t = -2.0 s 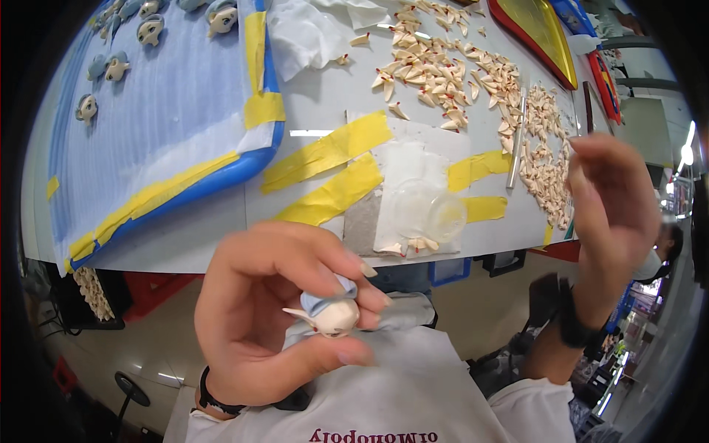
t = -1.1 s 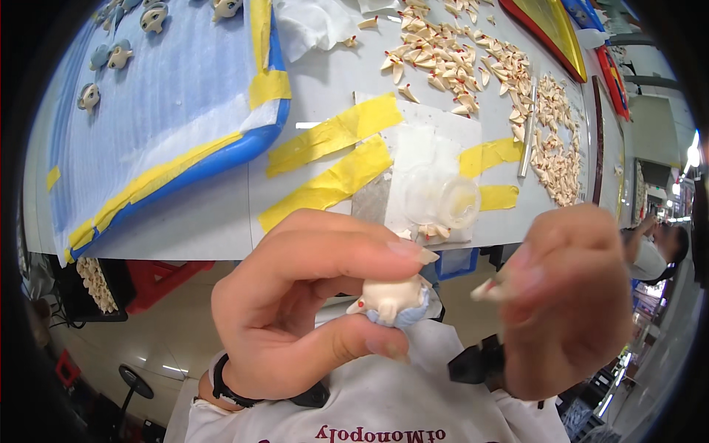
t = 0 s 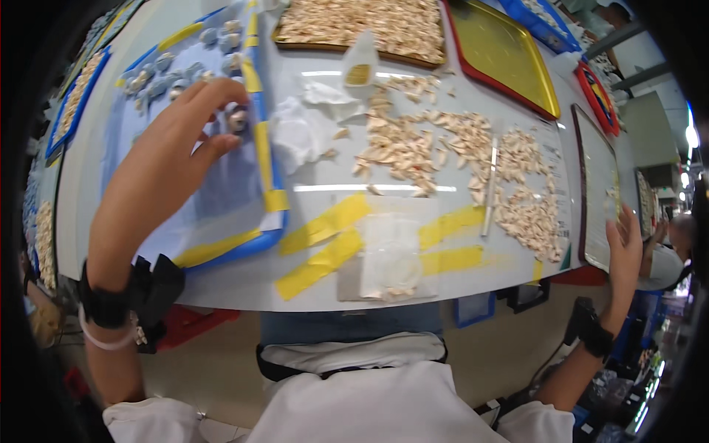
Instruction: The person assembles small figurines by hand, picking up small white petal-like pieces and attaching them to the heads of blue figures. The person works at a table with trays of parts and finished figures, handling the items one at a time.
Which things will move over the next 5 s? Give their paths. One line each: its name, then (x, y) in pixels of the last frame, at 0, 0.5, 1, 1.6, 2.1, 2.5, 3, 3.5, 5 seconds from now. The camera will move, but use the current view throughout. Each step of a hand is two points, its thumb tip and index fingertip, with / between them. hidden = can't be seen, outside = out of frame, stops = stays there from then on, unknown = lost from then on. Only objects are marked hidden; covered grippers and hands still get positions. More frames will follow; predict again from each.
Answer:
blue-haired figurine head: (236, 119) (141, 254) (340, 328) (343, 327) (365, 330) (383, 345) (302, 303) (316, 307) (358, 342)
cream red-tipped ear piece: hidden hidden (559, 206) (446, 266) (417, 334) (381, 352) (308, 310) (301, 313) (341, 332)
cream red-tipped ear piece: hidden hidden hidden hidden hidden hidden hidden (474, 200) (501, 296)
left hand: (226, 143)/(242, 105) (160, 299)/(122, 229) (350, 355)/(349, 315) (346, 355)/(341, 303) (374, 371)/(358, 304) (374, 359)/(368, 322) (334, 333)/(280, 279) (343, 335)/(301, 286) (382, 383)/(355, 315)
right hand: (612, 222)/(624, 205) (522, 189)/(524, 181) (565, 210)/(566, 198) (455, 267)/(463, 250) (424, 319)/(432, 314) (390, 337)/(398, 349) (504, 206)/(503, 180) (485, 203)/(484, 191) (502, 306)/(516, 285)

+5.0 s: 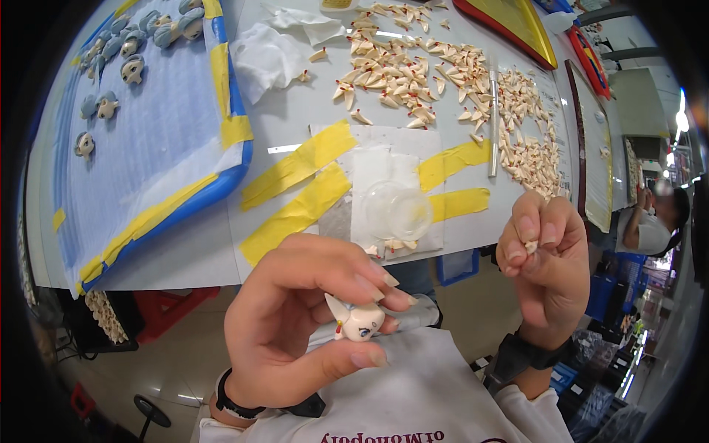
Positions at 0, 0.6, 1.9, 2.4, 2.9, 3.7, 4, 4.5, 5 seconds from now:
blue-haired figurine head: (133, 70) (133, 70) (133, 70) (121, 80) (223, 305) (313, 314) (316, 305) (334, 302) (365, 318)
cream red-tipped ear piece: (337, 310) (325, 300) hidden hidden hidden hidden hidden hidden hidden
cream red-tipped ear piece: (531, 247) (474, 214) hidden hidden hidden hidden hidden hidden hidden
cream red-tipped ear piece: hidden hidden hidden hidden hidden (551, 137) (484, 196) (433, 213) (385, 348)
left hand: (402, 374)/(353, 283) (379, 373)/(357, 331) (432, 333)/(457, 289) (113, 100)/(122, 70) (269, 385)/(208, 302) (339, 352)/(318, 289) (356, 349)/(311, 281) (344, 362)/(322, 279) (391, 370)/(360, 292)
right hand: (534, 259)/(546, 235) (480, 216)/(497, 206) (461, 328)/(474, 261) (601, 170)/(601, 150) (530, 138)/(535, 130) (563, 142)/(560, 134) (500, 201)/(508, 177) (451, 216)/(463, 192) (381, 334)/(419, 324)

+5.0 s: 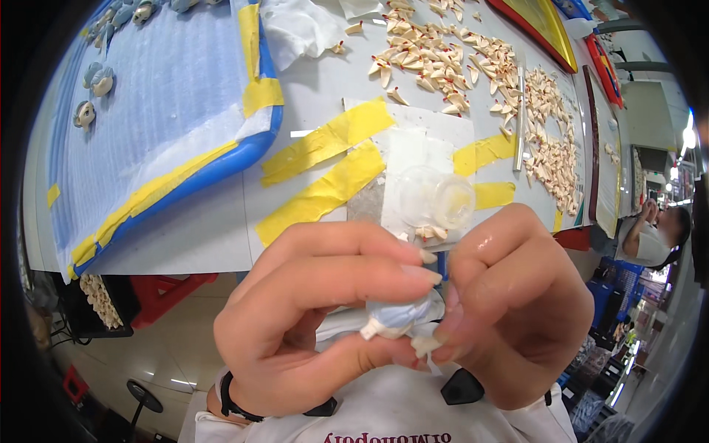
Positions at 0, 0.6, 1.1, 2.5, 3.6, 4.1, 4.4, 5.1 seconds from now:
blue-haired figurine head: (397, 313) (321, 280) (340, 290) (411, 302) (610, 169) hidden hidden hidden
blue-haired figurine head: outside outside outside outside outside (145, 24) hidden (376, 298)
cream red-tipped ear piece: (424, 347) (336, 300) (358, 306) hidden hidden hidden hidden hidden
cream red-tipped ear piece: hidden hidden (553, 111) (433, 298) hidden hidden hidden hidden
cream red-tipped ear piece: hidden hidden hidden hidden hidden hidden (587, 115) (592, 162)
left hand: (424, 370)/(398, 284) (388, 332)/(294, 246) (401, 362)/(341, 255) (427, 347)/(392, 259) unknown
right hand: (418, 332)/(463, 320) (550, 132)/(553, 105) (560, 116)/(564, 105) (455, 288)/(457, 293) (611, 179)/(615, 158) (553, 121)/(558, 115) (593, 129)/(601, 134) (596, 159)/(600, 159)

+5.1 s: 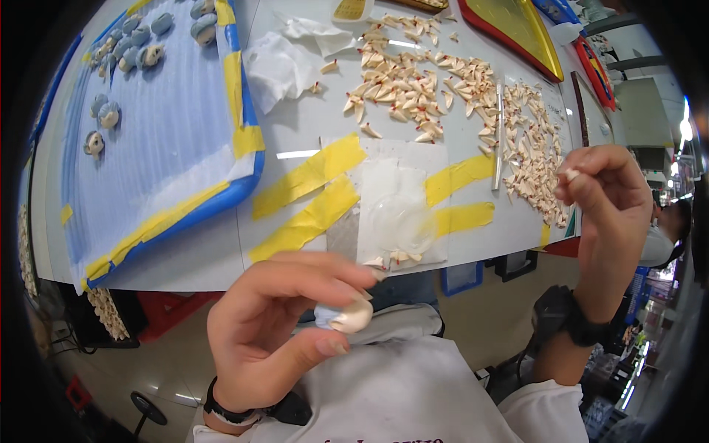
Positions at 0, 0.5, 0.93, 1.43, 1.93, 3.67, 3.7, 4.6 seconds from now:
blue-haired figurine head: (343, 313) (332, 304) (352, 317) (389, 324) (402, 345) (340, 314) (343, 310) (354, 330)
cream red-tipped ear piece: (569, 175) (437, 226) (481, 293) (460, 347) (414, 362) hidden hidden hidden
cream red-tipped ear piece: hidden hidden hidden hidden hidden (431, 226) (431, 227) (383, 331)
left hand: (350, 348)/(335, 280) (369, 350)/(328, 262) (387, 382)/(341, 291) (401, 370)/(387, 292) (404, 366)/(388, 313) (374, 356)/(325, 291) (371, 355)/(326, 295) (375, 377)/(340, 281)
right hand: (573, 173)/(579, 171) (472, 222)/(464, 204) (469, 310)/(510, 272) (445, 352)/(485, 323) (423, 327)/(428, 346) (456, 228)/(461, 222) (458, 230)/(461, 224) (395, 323)/(411, 335)

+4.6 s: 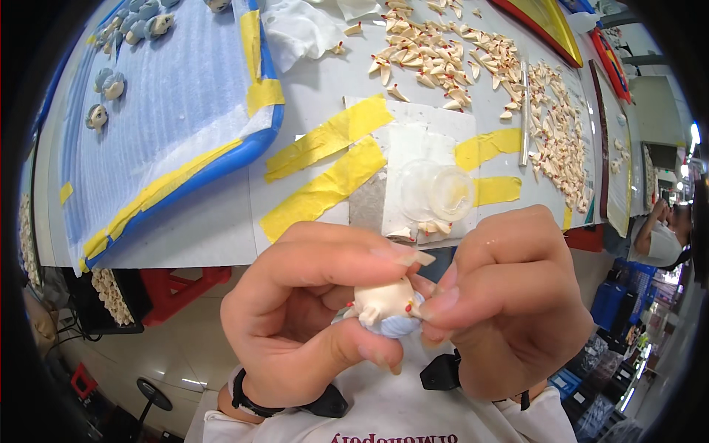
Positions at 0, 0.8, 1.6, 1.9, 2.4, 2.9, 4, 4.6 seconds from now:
blue-haired figurine head: (387, 307) (449, 300) hidden hidden hidden hidden hidden hidden
blue-haired figurine head: (113, 85) (113, 85) hidden hidden (111, 97) (252, 345) (339, 256) (351, 268)
cream red-tipped ear piece: (415, 309) (476, 297) hidden hidden hidden hidden hidden hidden
cream red-tipped ear piece: hidden hidden hidden hidden hidden (593, 145) (547, 182) (467, 198)
left hand: (410, 364)/(368, 249) (457, 348)/(451, 284) (174, 26)/outside (163, 48)/outside (107, 102)/(112, 80) (262, 399)/(265, 324) (358, 319)/(326, 228) (389, 357)/(357, 246)
right hand: (427, 300)/(450, 313) (434, 394)/(477, 246) (581, 146)/(580, 127) (576, 138)/(578, 129) (568, 142)/(570, 133) (597, 158)/(601, 154) (548, 182)/(562, 170) (466, 197)/(479, 168)

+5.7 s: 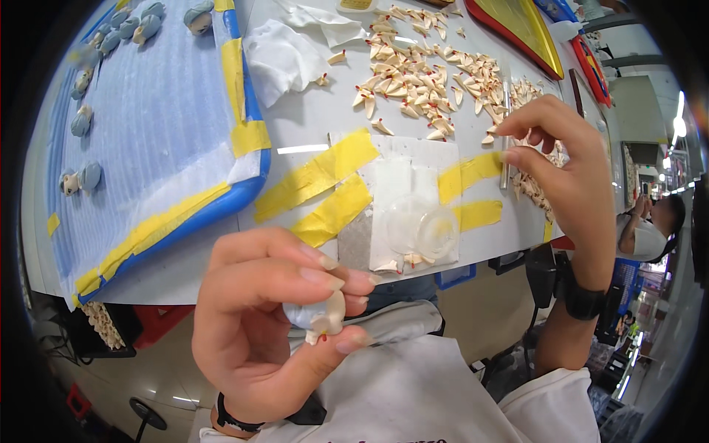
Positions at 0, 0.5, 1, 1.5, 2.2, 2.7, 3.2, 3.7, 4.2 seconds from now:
blue-haired figurine head: (315, 310) (369, 329) (368, 326) (375, 325) (390, 347) (400, 342) (429, 330) (608, 201) hidden
blue-haired figurine head: (199, 18) (199, 18) (199, 18) (199, 18) (199, 18) (199, 18) (199, 18) (199, 18) (170, 37)
cream red-tipped ear piece: (333, 313) (350, 337) hidden hidden hidden hidden hidden hidden hidden
cream red-tipped ear piece: hidden (522, 143) (499, 221) (453, 225) (415, 343) (420, 337) (404, 317) hidden hidden
left hand: (382, 353)/(309, 275) (391, 351)/(364, 310) (403, 388)/(352, 316) (400, 387)/(352, 279) (395, 381)/(372, 308) (410, 368)/(389, 305) (445, 364)/(349, 230) (74, 122)/(93, 72) (153, 65)/(170, 28)
right hand: (517, 151)/(523, 136) (539, 157)/(534, 146) (496, 231)/(518, 215) (478, 238)/(485, 229) (414, 332)/(432, 345) (429, 331)/(445, 333) (409, 369)/(427, 286) (607, 210)/(614, 183) (509, 106)/(504, 82)

